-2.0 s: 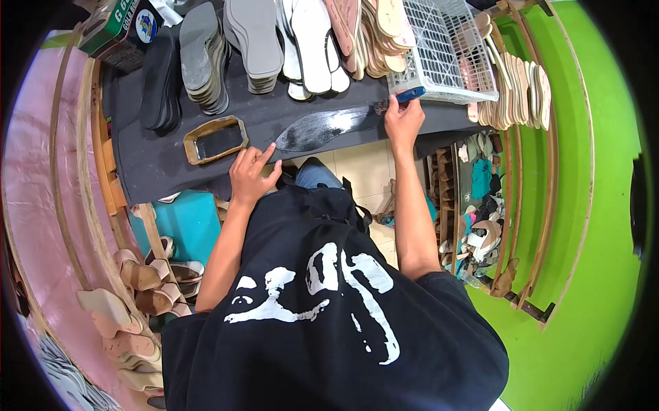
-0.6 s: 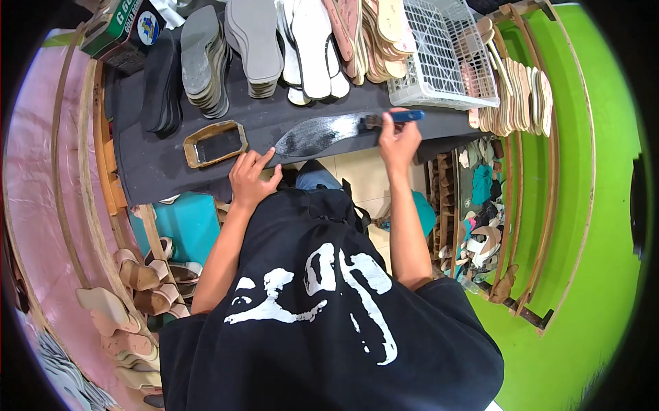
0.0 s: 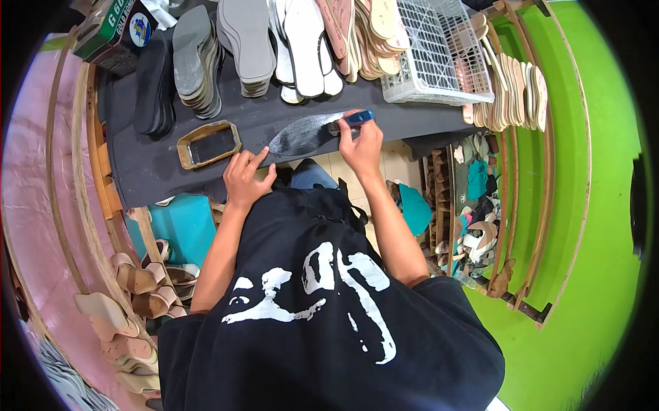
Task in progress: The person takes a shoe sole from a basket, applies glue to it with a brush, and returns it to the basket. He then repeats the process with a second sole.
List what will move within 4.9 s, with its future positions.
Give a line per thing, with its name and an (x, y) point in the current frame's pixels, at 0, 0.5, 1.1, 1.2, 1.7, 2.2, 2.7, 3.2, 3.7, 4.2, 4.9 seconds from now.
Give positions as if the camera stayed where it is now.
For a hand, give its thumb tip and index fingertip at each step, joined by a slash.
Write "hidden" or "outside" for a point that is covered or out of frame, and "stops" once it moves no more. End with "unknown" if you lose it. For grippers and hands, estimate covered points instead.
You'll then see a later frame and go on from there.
blue-handled glue brush: (349, 122) (378, 118) (392, 121) (400, 119) (407, 127) (380, 131) (400, 124) (303, 157) (396, 109) (387, 121) (354, 112)
right hand: (342, 119)/(346, 117) (369, 114)/(374, 112) (383, 117)/(388, 115) (392, 113)/(398, 112) (402, 120)/(409, 120) (371, 127)/(377, 126) (393, 120)/(398, 119) (305, 157)/(304, 149) (389, 107)/(393, 106) (378, 119)/(382, 118) (344, 112)/(349, 110)

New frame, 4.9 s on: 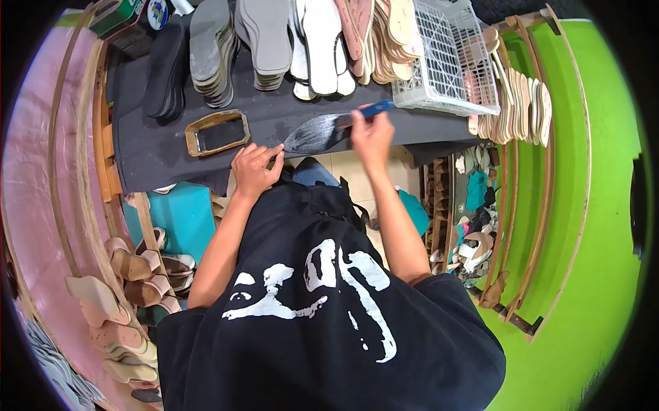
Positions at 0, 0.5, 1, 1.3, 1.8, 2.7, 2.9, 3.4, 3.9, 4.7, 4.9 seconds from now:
blue-handled glue brush: (364, 113) (302, 126) (325, 123) (318, 134) (324, 139) (331, 124) (398, 115) (334, 131) (334, 144) (343, 130) (408, 122)
right hand: (355, 112)/(360, 111) (305, 129)/(304, 120) (327, 123)/(327, 113) (311, 135)/(314, 130) (321, 137)/(323, 129) (324, 122)/(328, 119) (386, 111)/(391, 110) (329, 131)/(334, 128) (336, 146)/(335, 134) (334, 133)/(339, 129) (397, 119)/(402, 117)

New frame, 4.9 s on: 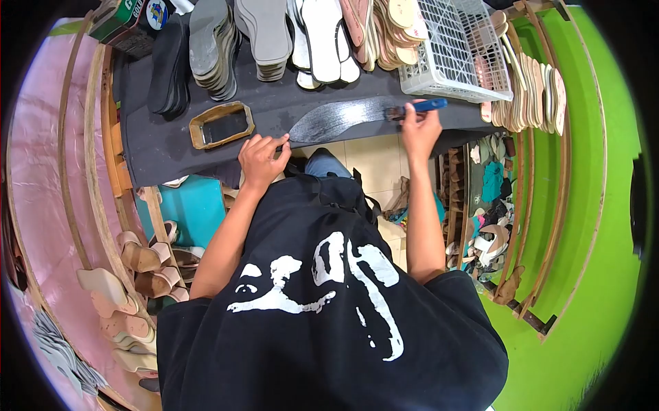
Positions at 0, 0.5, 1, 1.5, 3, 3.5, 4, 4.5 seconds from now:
blue-handled glue brush: (416, 108) (342, 127) (405, 103) (350, 107) (293, 124) (293, 120) (348, 97) (413, 96)
right hand: (404, 105)/(410, 103) (333, 130)/(337, 120) (403, 105)/(407, 97) (341, 110)/(346, 104) (289, 130)/(293, 124) (289, 124)/(292, 118) (333, 96)/(339, 93) (399, 92)/(404, 92)

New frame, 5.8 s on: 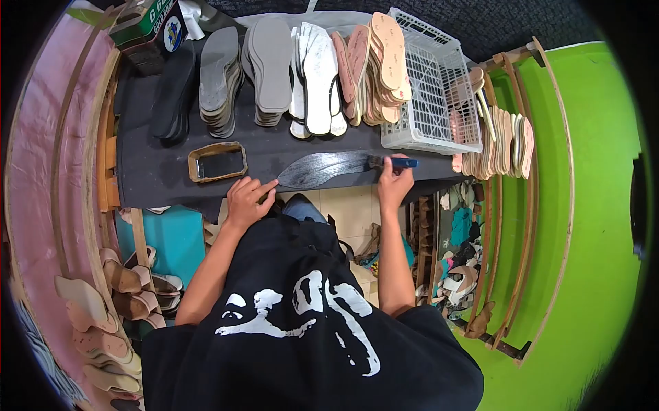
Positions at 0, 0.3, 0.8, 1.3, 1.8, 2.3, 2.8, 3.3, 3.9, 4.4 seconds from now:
blue-handled glue brush: (393, 162) (310, 188) (376, 160) (367, 157) (295, 186) (327, 180) (384, 159) (340, 157) (311, 153) (315, 164)
black shoe sole: (329, 165) (327, 164) (326, 167) (327, 168) (329, 166) (327, 166) (328, 166) (323, 169) (341, 163) (313, 168)
right hand: (381, 158)/(385, 158) (310, 188)/(309, 180) (377, 161)/(381, 154) (359, 153)/(364, 154) (298, 185)/(301, 178) (339, 179)/(336, 168) (376, 156)/(381, 153) (330, 156)/(335, 155) (304, 155)/(309, 149) (325, 168)/(324, 152)

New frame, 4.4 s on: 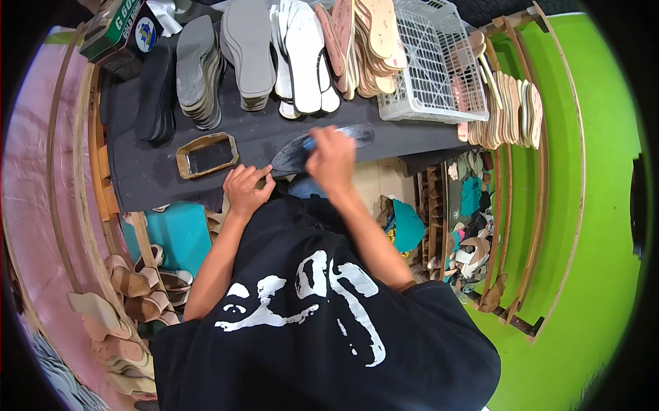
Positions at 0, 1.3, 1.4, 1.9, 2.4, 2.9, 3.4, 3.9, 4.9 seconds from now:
blue-handled glue brush: (308, 145) (348, 147) (316, 164) (382, 140) (363, 135) (293, 159) (344, 142) (238, 147) (230, 139)
black shoe sole: (305, 150) (324, 144) (324, 143) (326, 145) (324, 147) (322, 143) (312, 151) (310, 155) (318, 149)
left hand: (266, 174)/(269, 167) (266, 174)/(269, 168) (266, 174)/(269, 168) (267, 175)/(269, 168) (267, 175)/(269, 169) (267, 174)/(270, 168) (267, 180)/(269, 170) (197, 173)/(163, 159) (295, 184)/(276, 142)
right hand: (319, 148)/(316, 132) (356, 151)/(354, 139) (325, 167)/(322, 154) (377, 142)/(381, 135) (356, 132)/(361, 130) (305, 156)/(303, 144) (351, 138)/(354, 133) (231, 151)/(235, 142) (340, 140)/(336, 118)

